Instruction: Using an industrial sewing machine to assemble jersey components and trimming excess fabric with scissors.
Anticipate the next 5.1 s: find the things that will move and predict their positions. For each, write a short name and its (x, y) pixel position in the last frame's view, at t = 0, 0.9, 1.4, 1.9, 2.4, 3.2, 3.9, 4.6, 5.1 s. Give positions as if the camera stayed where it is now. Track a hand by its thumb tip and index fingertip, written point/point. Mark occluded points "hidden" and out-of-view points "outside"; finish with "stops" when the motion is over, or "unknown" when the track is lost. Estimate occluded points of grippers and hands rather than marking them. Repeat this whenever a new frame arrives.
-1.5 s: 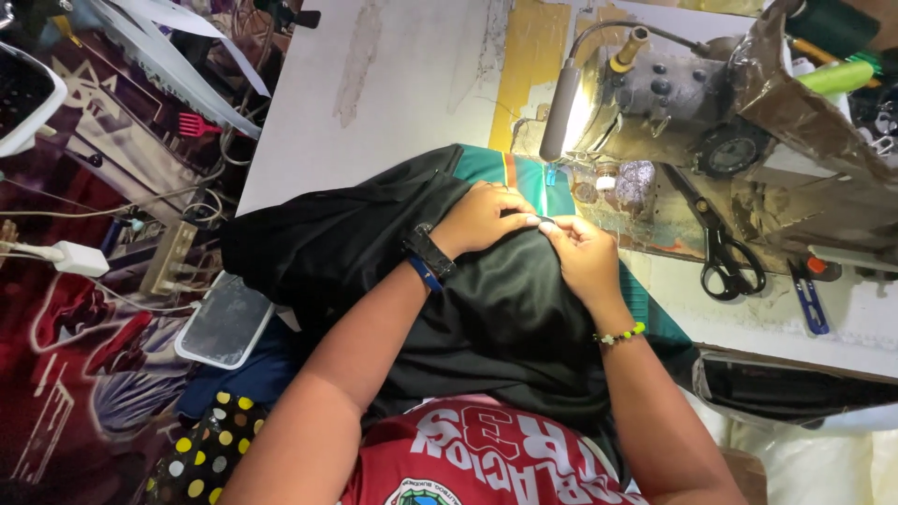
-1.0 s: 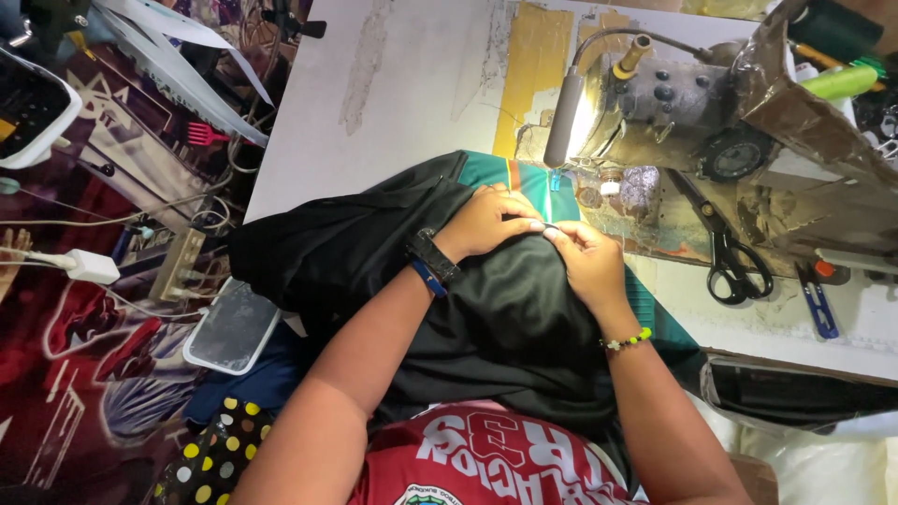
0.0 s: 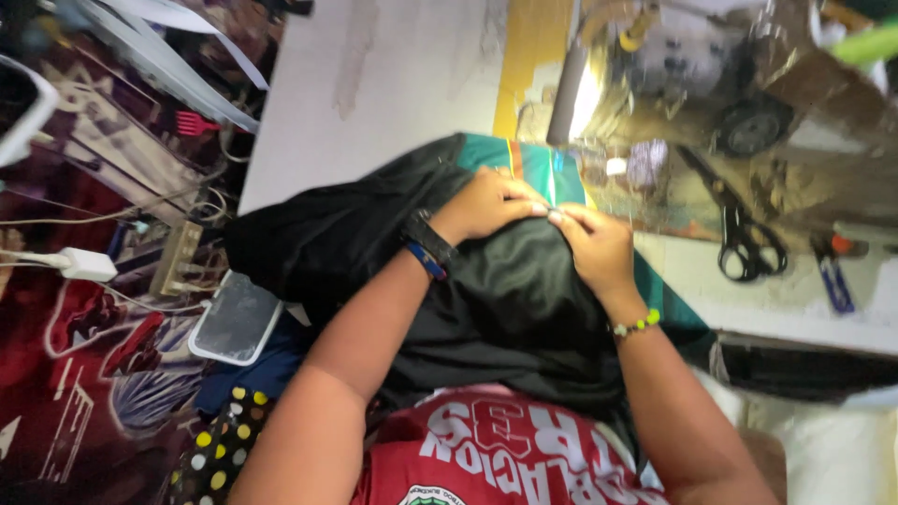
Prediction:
black and teal jersey fabric: (477, 278) (523, 265) (503, 267) (505, 262) (511, 258) (489, 254) (481, 254) (509, 247) (526, 241)
left hand: (544, 208)/(544, 207) (527, 176)/(530, 166) (541, 195)/(538, 197) (551, 191)/(542, 197) (545, 189)/(547, 190) (552, 190)/(550, 156) (464, 300)/(463, 274) (502, 148)/(498, 147) (545, 168)/(542, 168)
right hand: (555, 215)/(556, 210) (607, 330)/(610, 315) (623, 299)/(623, 299) (610, 285)/(629, 268) (549, 246)/(564, 218) (539, 225)/(558, 188) (577, 236)/(597, 206) (533, 241)/(536, 243) (599, 220)/(594, 224)

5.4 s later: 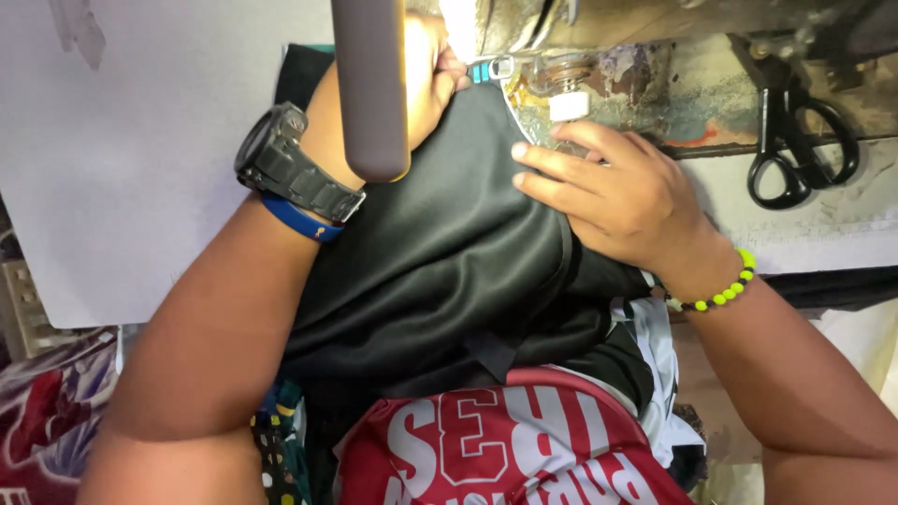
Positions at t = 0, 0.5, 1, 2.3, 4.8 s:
black and teal jersey fabric: (442, 231) (439, 232) (435, 237) (420, 246) hidden
blue thread snips: outside outside outside hidden (696, 101)
left hand: (442, 66)/(448, 79) (417, 65)/(419, 78) (449, 73)/(445, 82) (492, 122)/(461, 61) unknown
right hand: (565, 171)/(521, 178) (583, 141)/(539, 150) (563, 158)/(529, 155) (871, 153)/outside (695, 122)/(714, 105)

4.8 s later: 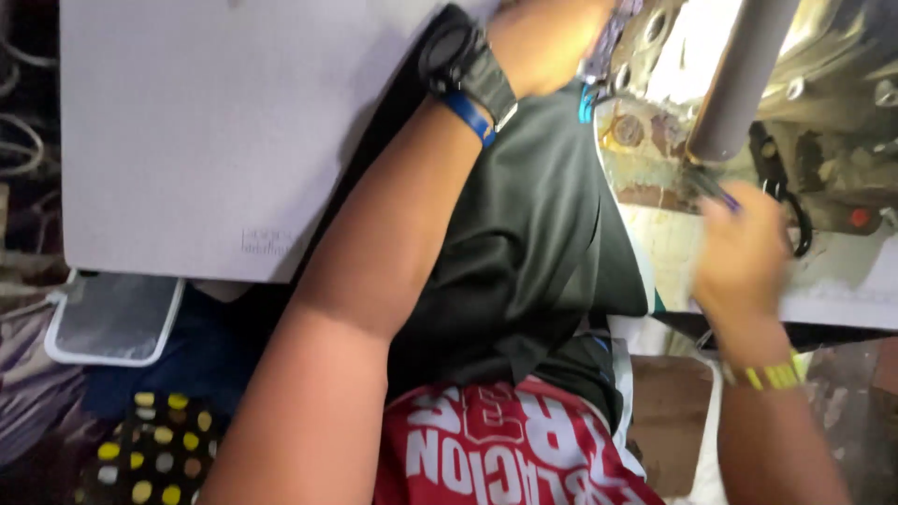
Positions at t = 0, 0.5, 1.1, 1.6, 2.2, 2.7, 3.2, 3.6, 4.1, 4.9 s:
black and teal jersey fabric: hidden (509, 252) (502, 236) (427, 210) (388, 216) (447, 240) (416, 223) (413, 223) (413, 232) (414, 240)
blue thread snips: (713, 189) (772, 221) (837, 257) (837, 257) (837, 257) (837, 257) hidden hidden hidden hidden
right hand: (719, 204)/(729, 195) (675, 138)/(673, 141) (746, 285)/(783, 272) (522, 355)/(538, 329) (556, 341)/(555, 333) outside/(566, 499) (515, 362)/(542, 380) (542, 350)/(550, 353) (532, 356)/(540, 367) (546, 351)/(546, 354)

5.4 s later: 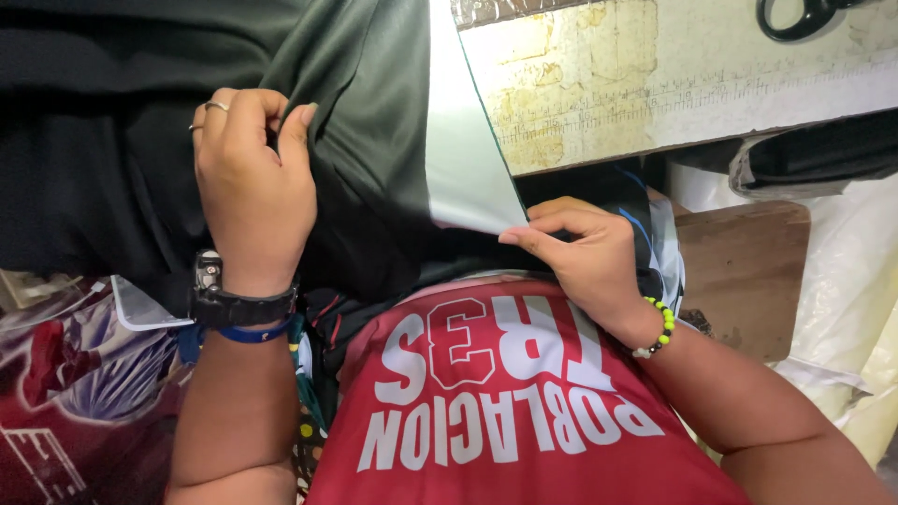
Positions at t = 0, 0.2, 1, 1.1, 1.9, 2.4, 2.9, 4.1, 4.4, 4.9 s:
black and teal jersey fabric: (267, 140) (269, 138) (263, 138) (267, 135) (265, 133) (264, 135) (266, 133) (240, 133) (254, 132) (259, 128)
left hand: (304, 111)/(283, 126) (308, 112)/(289, 127) (309, 115)/(290, 129) (311, 116)/(291, 131) (313, 116)/(296, 132) (307, 116)/(293, 128) (311, 116)/(294, 131) (489, 233)/(484, 232) (451, 249)/(436, 239) (372, 251)/(368, 256)
right hand: (507, 231)/(515, 232) (506, 228)/(524, 235) (510, 223)/(520, 222) (510, 225)/(520, 223) (506, 201)/(503, 200) (504, 200)/(512, 198) (511, 204)/(515, 205) (507, 247)/(499, 217) (519, 222)/(517, 224) (521, 224)/(518, 228)

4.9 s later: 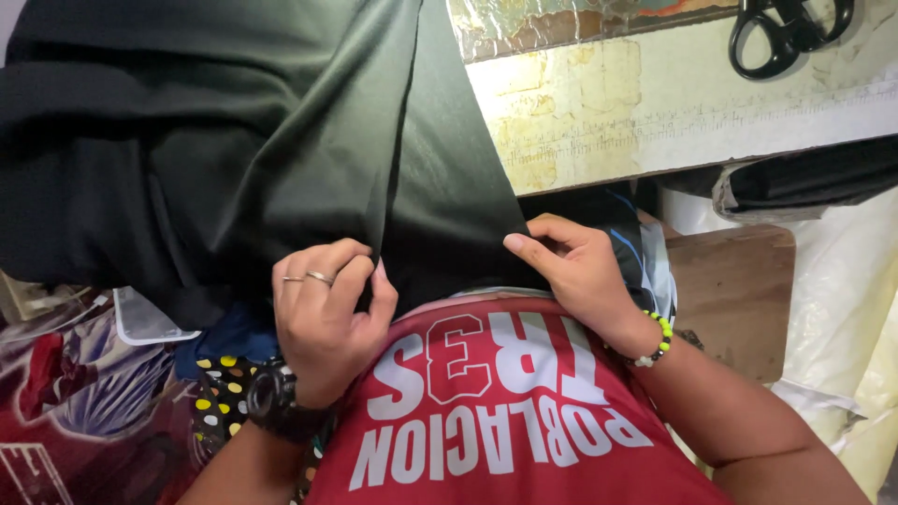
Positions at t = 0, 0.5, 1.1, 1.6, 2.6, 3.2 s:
black and teal jersey fabric: (274, 147) (256, 164) (266, 148) (273, 141) (284, 135) (270, 137)
left hand: (375, 264)/(371, 269) (484, 288)/(490, 294) (418, 224)/(421, 173) (392, 159)/(414, 130) (375, 135)/(378, 145) (448, 127)/(430, 47)
right hand: (516, 241)/(513, 245) (488, 210)/(446, 185) (495, 223)/(479, 208) (497, 185)/(491, 183) (497, 192)/(488, 183) (502, 192)/(494, 173)

